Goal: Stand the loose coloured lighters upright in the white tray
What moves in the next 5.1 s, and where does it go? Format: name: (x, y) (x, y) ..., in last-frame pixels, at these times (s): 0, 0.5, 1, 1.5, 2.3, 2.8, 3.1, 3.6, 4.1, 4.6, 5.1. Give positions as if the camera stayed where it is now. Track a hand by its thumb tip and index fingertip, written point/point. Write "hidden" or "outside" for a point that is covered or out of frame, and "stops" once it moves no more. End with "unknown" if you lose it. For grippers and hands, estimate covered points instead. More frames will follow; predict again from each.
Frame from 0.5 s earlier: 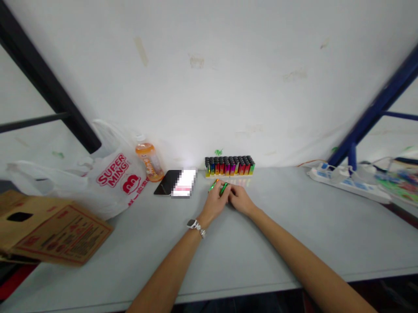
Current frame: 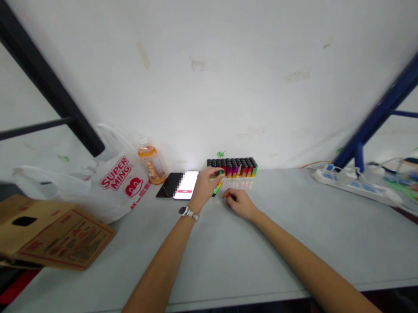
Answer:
green and yellow lighter: (217, 189) (217, 189) (217, 189) (217, 189) (218, 187) (220, 182) (219, 183) (223, 185) (217, 185) (219, 172) (220, 169)
left hand: (224, 175)/(224, 171) (224, 169)/(225, 166) (224, 169)/(226, 166) (218, 173)/(224, 167) (218, 191)/(215, 190) (219, 186)/(216, 188) (216, 188)/(213, 182) (219, 186)/(218, 188) (222, 185)/(220, 184) (222, 173)/(219, 175) (223, 169)/(218, 171)
right hand: (230, 199)/(223, 199) (229, 199)/(223, 199) (229, 199)/(223, 200) (229, 199)/(222, 199) (229, 199)/(223, 199) (230, 199)/(223, 199) (230, 199)/(223, 199) (230, 199)/(223, 199) (230, 196)/(226, 191) stops

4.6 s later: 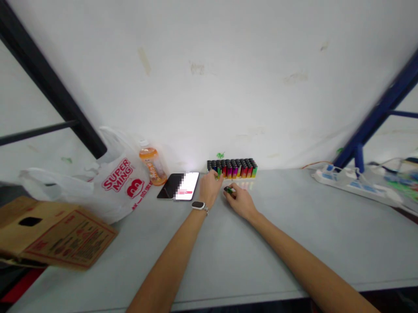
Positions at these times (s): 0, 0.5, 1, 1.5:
left hand: (221, 175)/(218, 176) (222, 170)/(217, 172) (220, 165)/(221, 167) (217, 169)/(222, 167)

